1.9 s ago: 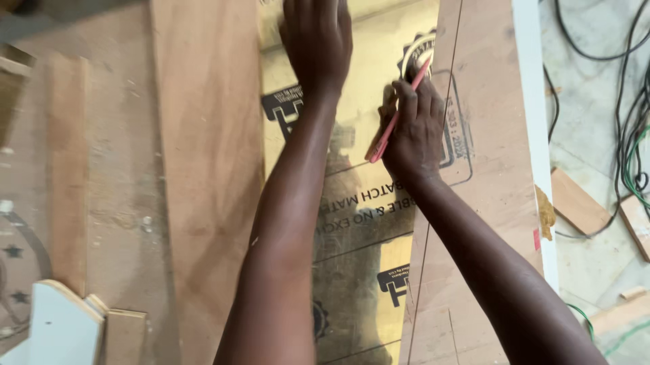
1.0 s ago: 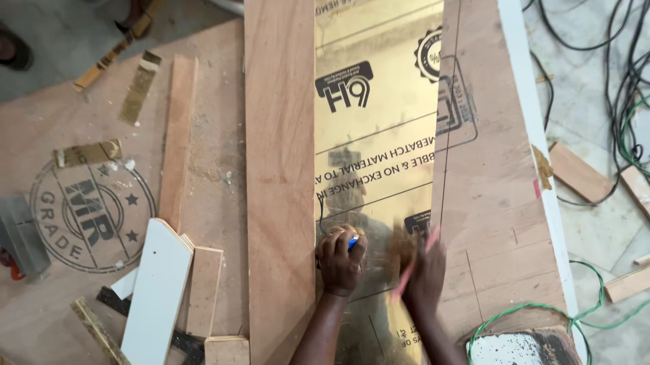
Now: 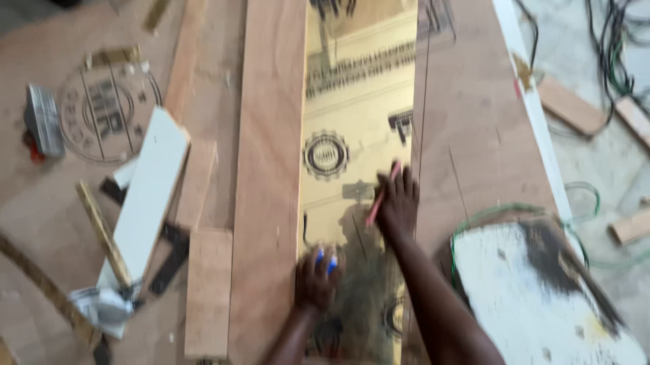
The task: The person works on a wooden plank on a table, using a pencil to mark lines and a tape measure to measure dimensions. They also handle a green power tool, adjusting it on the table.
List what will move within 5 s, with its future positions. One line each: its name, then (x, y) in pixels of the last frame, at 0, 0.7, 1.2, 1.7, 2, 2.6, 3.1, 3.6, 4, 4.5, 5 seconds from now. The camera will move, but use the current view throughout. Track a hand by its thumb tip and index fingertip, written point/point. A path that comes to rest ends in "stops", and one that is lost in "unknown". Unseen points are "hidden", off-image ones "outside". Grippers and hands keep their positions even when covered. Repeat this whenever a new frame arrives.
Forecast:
pink pencil: (382, 195) (399, 305) (388, 317) (408, 314) (406, 314) (405, 316) (407, 317) (433, 341) (423, 344) (419, 345) (418, 341)
blue tape measure: (326, 262) (350, 287) (367, 305) (318, 305) hidden hidden hidden hidden hidden hidden hidden
left hand: (338, 266)/(338, 251) (361, 285)/(366, 283) (373, 310)/(370, 294) (323, 301)/(319, 301) (334, 300)/(330, 300) (333, 299)/(331, 301) (329, 296)/(331, 297) (328, 290)/(335, 293) stops
right hand: (376, 191)/(380, 174) (389, 302)/(386, 293) (381, 313)/(382, 308) (403, 307)/(401, 309) (402, 307)/(396, 306) (397, 308)/(395, 308) (404, 308)/(398, 300) (399, 326)/(403, 325) (392, 331)/(395, 328) (389, 332)/(392, 331) (388, 327)/(391, 327)

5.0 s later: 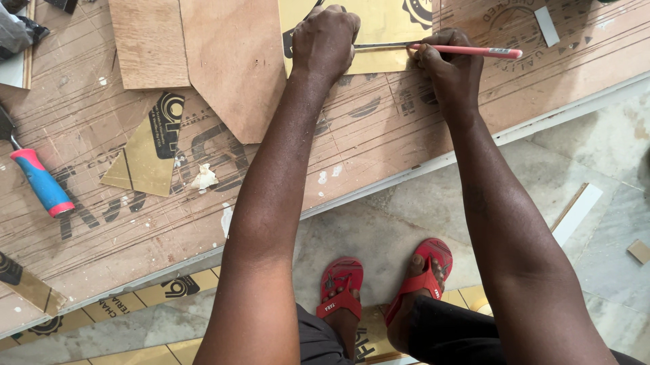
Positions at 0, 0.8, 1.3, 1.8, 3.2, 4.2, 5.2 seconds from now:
pink pencil: (465, 50) (465, 52) (466, 52) (467, 55) (489, 42) (328, 127) (275, 74)
blue tape measure: hidden hidden hidden hidden (336, 55) (186, 89) (197, 86)
long plywood plank with a cut corner: (232, 56) (232, 56) (232, 56) (232, 56) (232, 56) outside outside
left hand: (338, 36)/(344, 39) (338, 36)/(345, 40) (338, 35)/(345, 38) (337, 32)/(346, 38) (331, 16)/(329, 10) (185, 51)/(120, 44) (177, 48)/(178, 60)
right hand: (423, 46)/(427, 47) (423, 46)/(426, 49) (424, 49)/(427, 50) (424, 48)/(427, 50) (446, 34)/(448, 35) (329, 89)/(313, 78) (261, 67)/(277, 32)

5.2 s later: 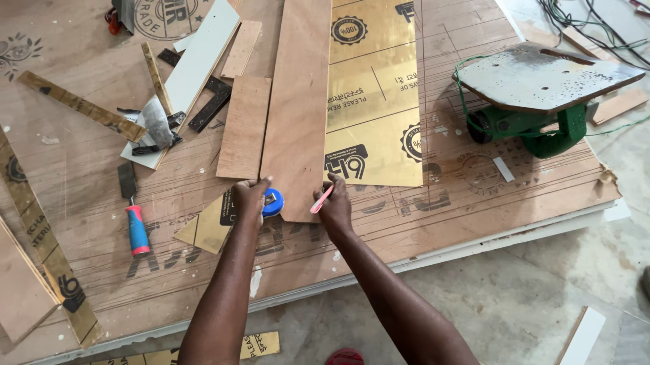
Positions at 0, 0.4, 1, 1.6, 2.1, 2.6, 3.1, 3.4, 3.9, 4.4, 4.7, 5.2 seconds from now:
pink pencil: (323, 198) (367, 179) (391, 219) (388, 231) (384, 251) (380, 250) (404, 227) (400, 137) (386, 103) stops
blue tape measure: (269, 202) (294, 200) (321, 221) (318, 224) (264, 180) stops
long plywood plank with a cut corner: (300, 81) (328, 87) (370, 98) (370, 119) (369, 144) (369, 143) (377, 108) (376, 82) (379, 36) (376, 38) stops
left hand: (269, 177)/(266, 184) (308, 172)/(296, 166) (337, 194)/(328, 187) (342, 204)/(331, 193) (342, 171)/(333, 150) (343, 168)/(339, 146) (344, 156)/(336, 134) (346, 158)/(339, 134) (340, 167)/(336, 141) (347, 124)/(342, 99) (346, 119)/(340, 95) (344, 120)/(339, 98)
right hand: (316, 191)/(329, 176) (351, 174)/(358, 171) (385, 202)/(391, 196) (396, 207)/(404, 199) (358, 256)/(395, 220) (352, 261)/(389, 219) (389, 218)/(405, 191) (398, 130)/(405, 110) (374, 106)/(389, 83) stops

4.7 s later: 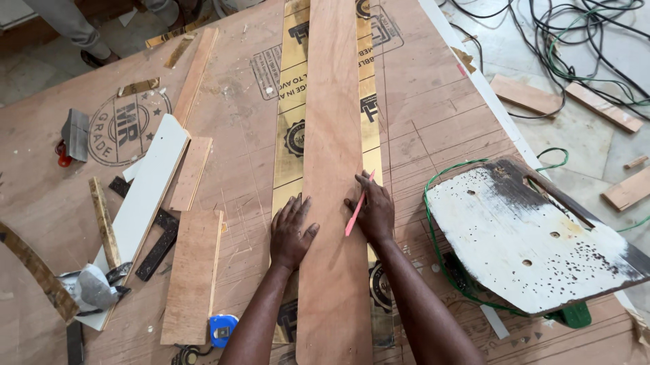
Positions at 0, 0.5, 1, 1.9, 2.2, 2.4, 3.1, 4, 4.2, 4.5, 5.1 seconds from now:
pink pencil: (360, 204) (357, 206) (357, 209) (360, 210) (368, 206) (377, 204) (382, 247) stops
long plywood plank with a cut corner: (332, 137) (334, 137) (336, 137) (335, 141) (336, 172) (338, 226) (353, 255) stops
left hand: (317, 227)/(307, 198) (315, 228)/(307, 201) (315, 231)/(306, 204) (317, 231)/(309, 203) (321, 228)/(313, 199) (327, 224)/(318, 196) (327, 227)/(320, 199) (332, 229)/(319, 201) stops
right hand: (348, 203)/(359, 177) (347, 207)/(358, 180) (347, 206)/(357, 180) (351, 209)/(361, 183) (355, 205)/(368, 180) (361, 206)/(375, 180) (369, 253)/(375, 224) stops

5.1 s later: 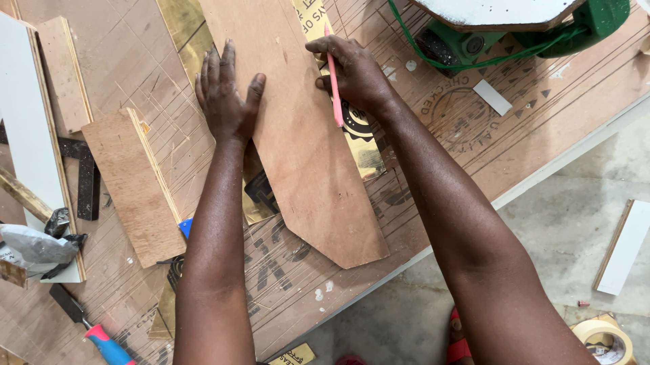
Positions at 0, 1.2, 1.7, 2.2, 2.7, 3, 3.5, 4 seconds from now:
pink pencil: (333, 77) (339, 73) (309, 183) (367, 93) outside (175, 48) (172, 80) (172, 80)
long plywood plank with a cut corner: (282, 86) (297, 70) (302, 71) (307, 69) outside stops
green circular saw with white base plate: (508, 24) (508, 24) (508, 24) (508, 24) (508, 24) (508, 24) (508, 24) outside
left hand: (264, 76)/(227, 44) (289, 66)/outside (309, 90)/outside (308, 86)/outside (318, 50)/outside (330, 23)/outside (308, 76)/outside (307, 85)/outside
right hand: (315, 85)/(309, 47) (328, 73)/(318, 40) (305, 171)/(299, 158) (353, 128)/(366, 129) outside (180, 5)/outside outside outside

